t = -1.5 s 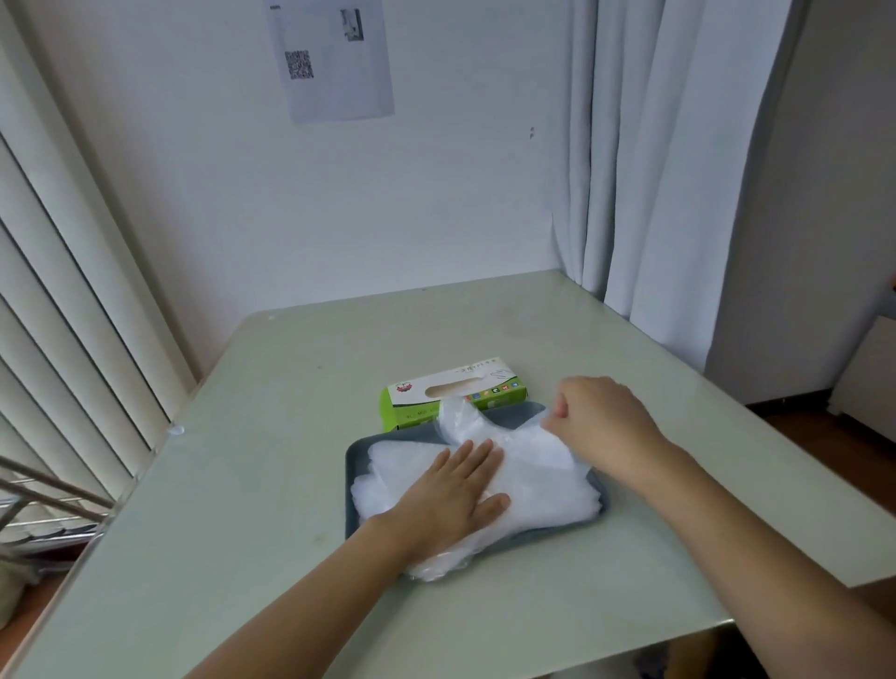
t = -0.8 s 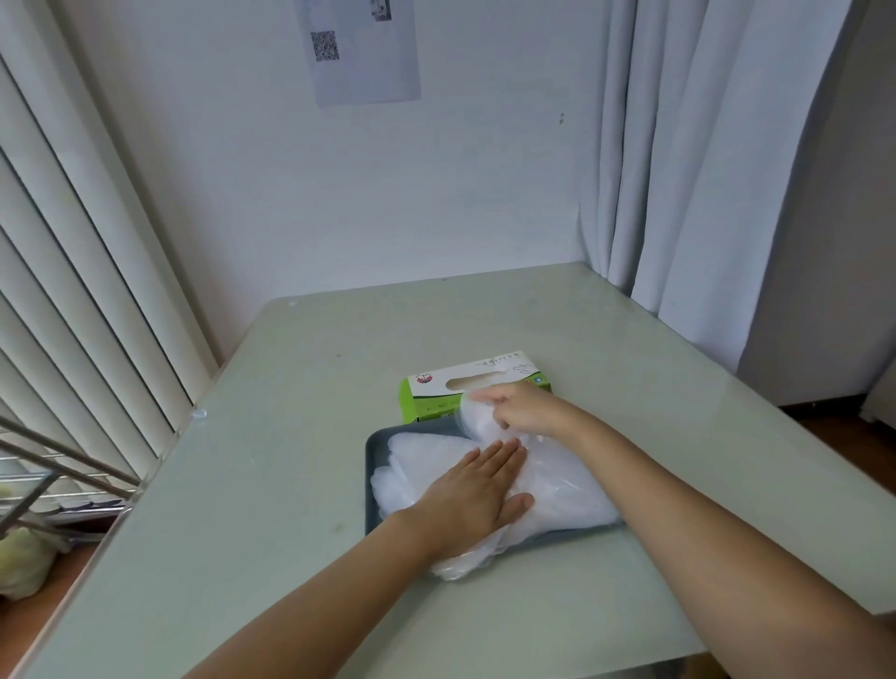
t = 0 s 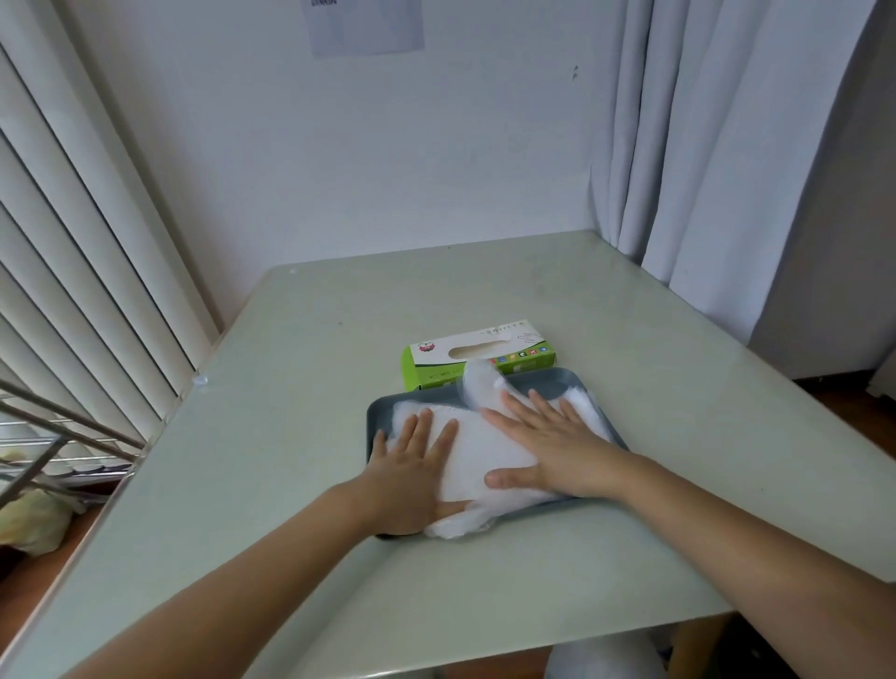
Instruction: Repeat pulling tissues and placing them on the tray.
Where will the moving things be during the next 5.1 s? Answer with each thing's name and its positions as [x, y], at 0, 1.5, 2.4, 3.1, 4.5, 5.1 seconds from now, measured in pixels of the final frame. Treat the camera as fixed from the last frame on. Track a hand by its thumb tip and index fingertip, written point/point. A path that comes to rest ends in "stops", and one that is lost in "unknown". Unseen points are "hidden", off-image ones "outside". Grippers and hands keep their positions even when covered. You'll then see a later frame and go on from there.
clear plastic glove: [479, 451] [495, 466] [495, 466] [495, 466] hidden hidden
clear plastic glove: hidden [470, 355] [534, 286] [468, 381] [478, 443] [490, 463]
left hand: [470, 497]/[452, 417] [454, 378]/[428, 338] [488, 281]/[482, 274] [468, 308]/[443, 328] [527, 462]/[530, 420] [414, 427]/[394, 421]
right hand: [486, 479]/[482, 405] [474, 348]/[474, 347] [579, 235]/[545, 230] [550, 310]/[525, 335] [519, 426]/[511, 396] [503, 446]/[528, 432]

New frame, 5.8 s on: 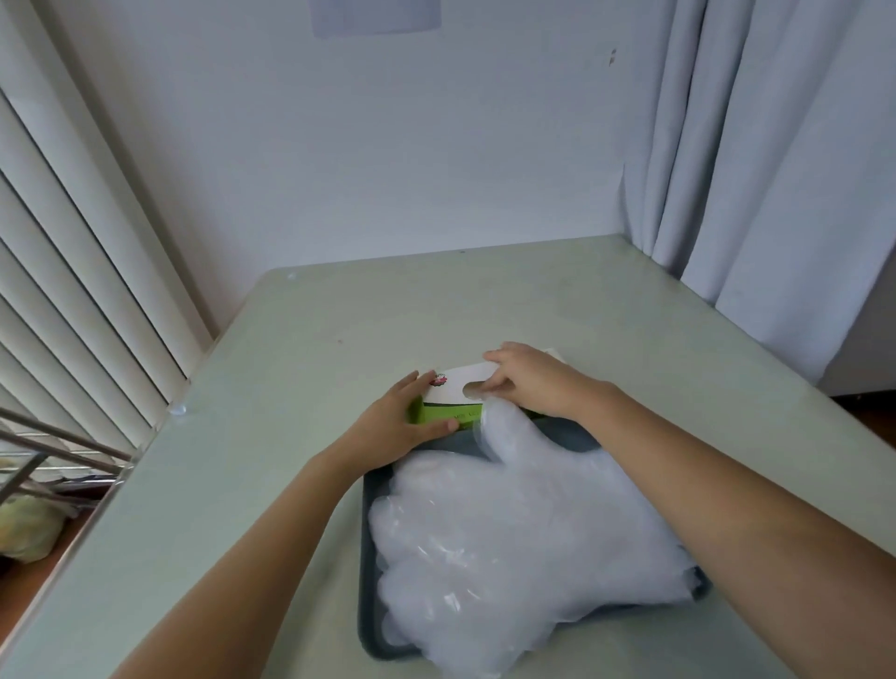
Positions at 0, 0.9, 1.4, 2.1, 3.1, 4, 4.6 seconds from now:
clear plastic glove: hidden [532, 320] [563, 346] [524, 429] [517, 513] [503, 515] [516, 530]
left hand: [455, 422]/[437, 371] [453, 422]/[445, 383] [511, 324]/[512, 327] [465, 360]/[472, 375] [568, 491]/[551, 450] [526, 613]/[471, 471] [452, 424]/[434, 420]
right hand: [464, 391]/[474, 396] [556, 287]/[542, 290] [578, 304]/[566, 282] [725, 334]/[556, 366] [613, 491]/[642, 512] [522, 553]/[527, 460] [524, 389]/[507, 380]

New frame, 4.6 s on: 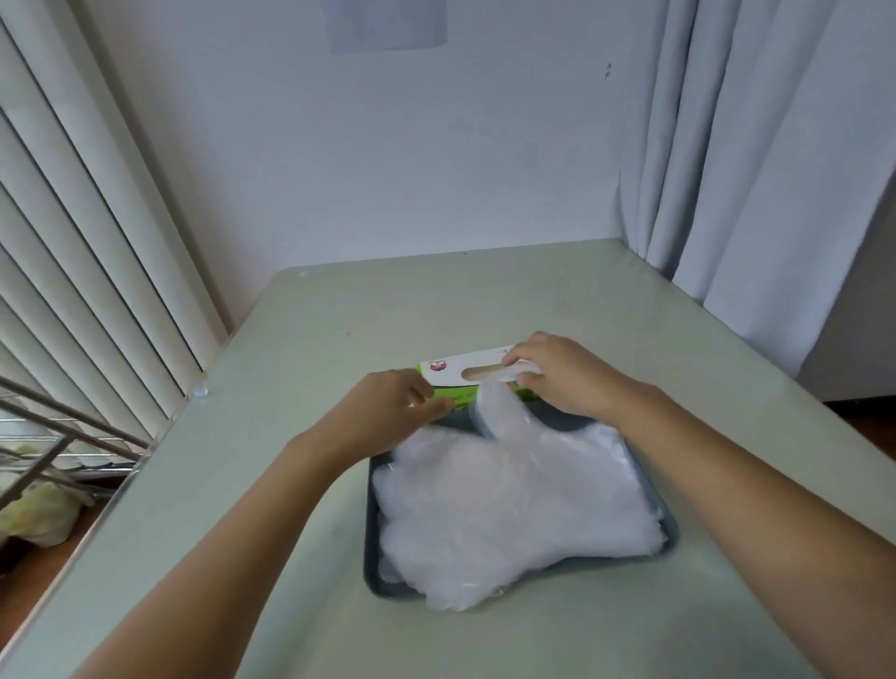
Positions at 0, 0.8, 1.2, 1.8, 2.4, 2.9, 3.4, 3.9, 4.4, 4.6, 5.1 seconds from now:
clear plastic glove: hidden hidden hidden hidden [492, 368] [544, 302] [556, 324] [538, 415] [502, 422] [503, 453] [501, 483]
left hand: [449, 400]/[434, 399] [447, 399]/[444, 363] [447, 397]/[445, 362] [446, 397]/[444, 363] [448, 399]/[447, 369] [454, 380]/[446, 366] [550, 354]/[520, 375] [499, 329]/[505, 357] [447, 363]/[436, 386] [445, 412]/[440, 443] [464, 410]/[464, 384]
right hand: [516, 373]/[502, 365] [484, 370]/[485, 371] [473, 381]/[480, 373] [473, 379]/[475, 375] [500, 348]/[497, 348] [610, 252]/[580, 239] [627, 300]/[580, 271] [731, 290]/[591, 308] [579, 408]/[562, 403] [591, 404]/[588, 423] [590, 455]/[586, 472]

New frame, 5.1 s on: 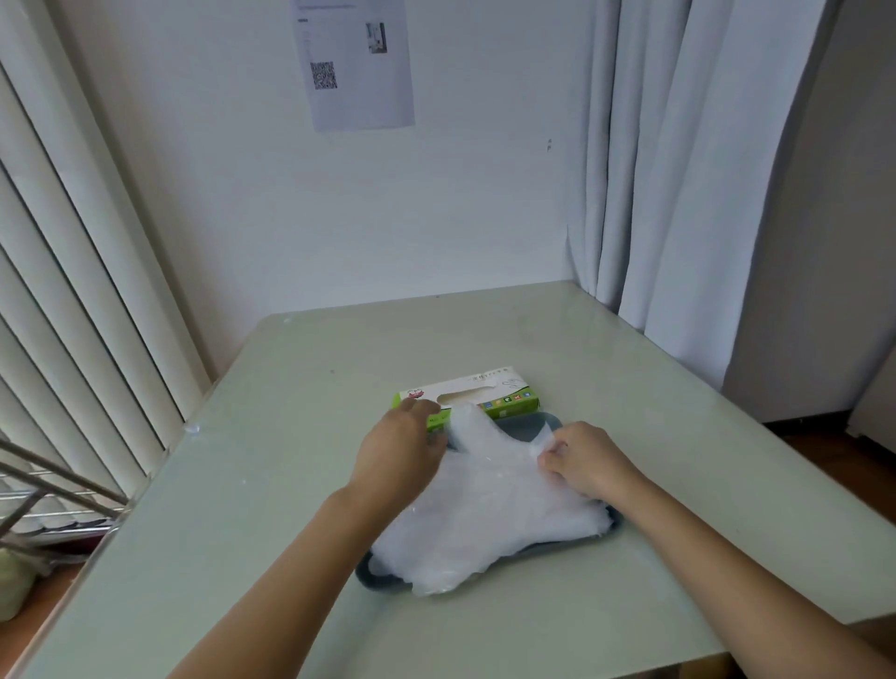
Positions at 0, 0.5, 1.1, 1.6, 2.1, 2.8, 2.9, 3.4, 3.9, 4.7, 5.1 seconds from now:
clear plastic glove: [476, 493] [476, 491] [468, 498] [480, 510] [480, 510] [480, 510] [480, 510] [480, 510] [480, 510] [480, 510] hidden
clear plastic glove: hidden hidden hidden hidden hidden [468, 392] [475, 385] [506, 331] [485, 370] [471, 413] [465, 449]
left hand: [439, 423]/[439, 403] [515, 507]/[494, 452] [447, 545]/[419, 469] [403, 391]/[389, 395] [435, 426]/[416, 386] [429, 426]/[418, 388] [430, 426]/[422, 390] [440, 390]/[427, 379] [478, 315]/[480, 333] [473, 352]/[478, 364] [434, 378]/[439, 389]
right hand: [549, 459]/[547, 475] [527, 428]/[515, 405] [499, 538]/[489, 456] [483, 399]/[475, 396] [458, 402]/[455, 401] [477, 369]/[473, 367] [488, 358]/[480, 355] [527, 294]/[506, 285] [521, 304]/[484, 306] [519, 340]/[492, 350] [513, 454]/[510, 448]

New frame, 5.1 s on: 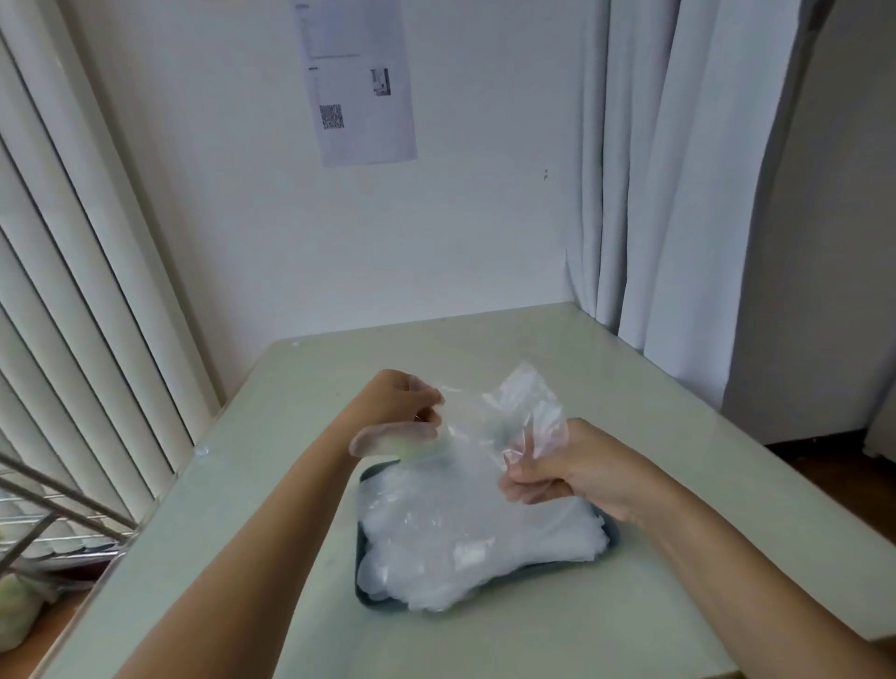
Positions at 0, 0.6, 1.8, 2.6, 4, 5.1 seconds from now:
clear plastic glove: [462, 469] [470, 516] [474, 517] [477, 527] stops
clear plastic glove: hidden hidden hidden hidden [463, 411] [490, 399]
left hand: [432, 400]/[437, 410] [471, 444]/[469, 456] [515, 528]/[507, 476] [451, 538]/[422, 481] [436, 446]/[426, 411] [454, 372]/[450, 380]
right hand: [508, 474]/[505, 467] [566, 493]/[543, 475] [518, 437]/[502, 423] [507, 497]/[522, 486] [470, 393]/[470, 392] [530, 312]/[480, 359]

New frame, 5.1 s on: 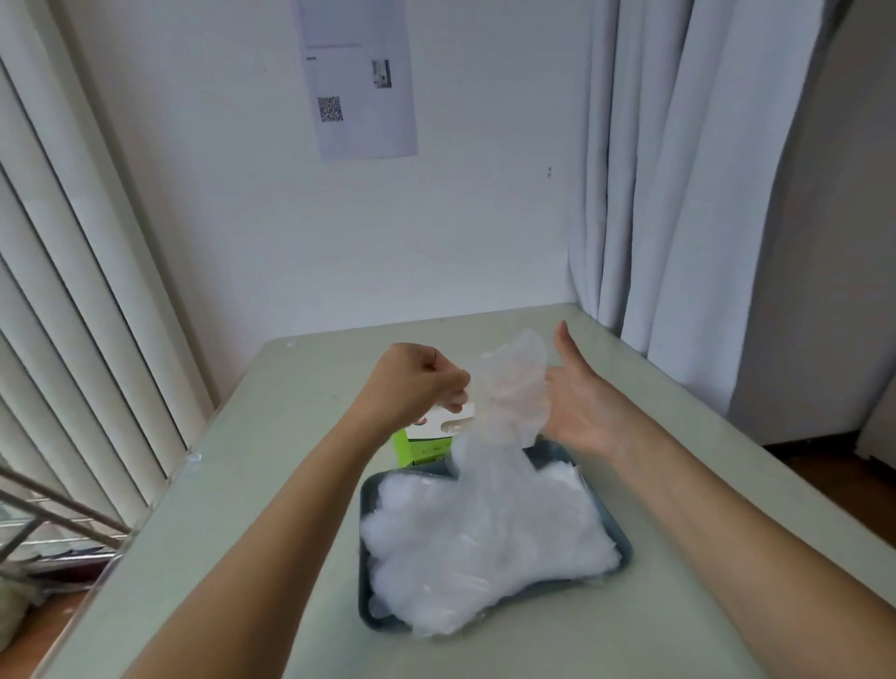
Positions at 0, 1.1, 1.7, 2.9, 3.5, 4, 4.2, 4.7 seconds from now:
clear plastic glove: [501, 413] [500, 527] [461, 484] [481, 528] [476, 538] stops
left hand: [462, 383]/[458, 391] [454, 653]/[442, 638] [446, 461]/[457, 472] [515, 548]/[506, 489] [453, 547]/[424, 509] [439, 446]/[423, 410] [442, 454]/[428, 419] [444, 454]/[434, 422]
right hand: [545, 322]/[487, 368] [555, 466]/[553, 476] [462, 385]/[456, 401] [519, 468]/[508, 432] [509, 484]/[519, 478] [460, 427]/[470, 429] [470, 424]/[473, 425] [453, 429]/[460, 420]

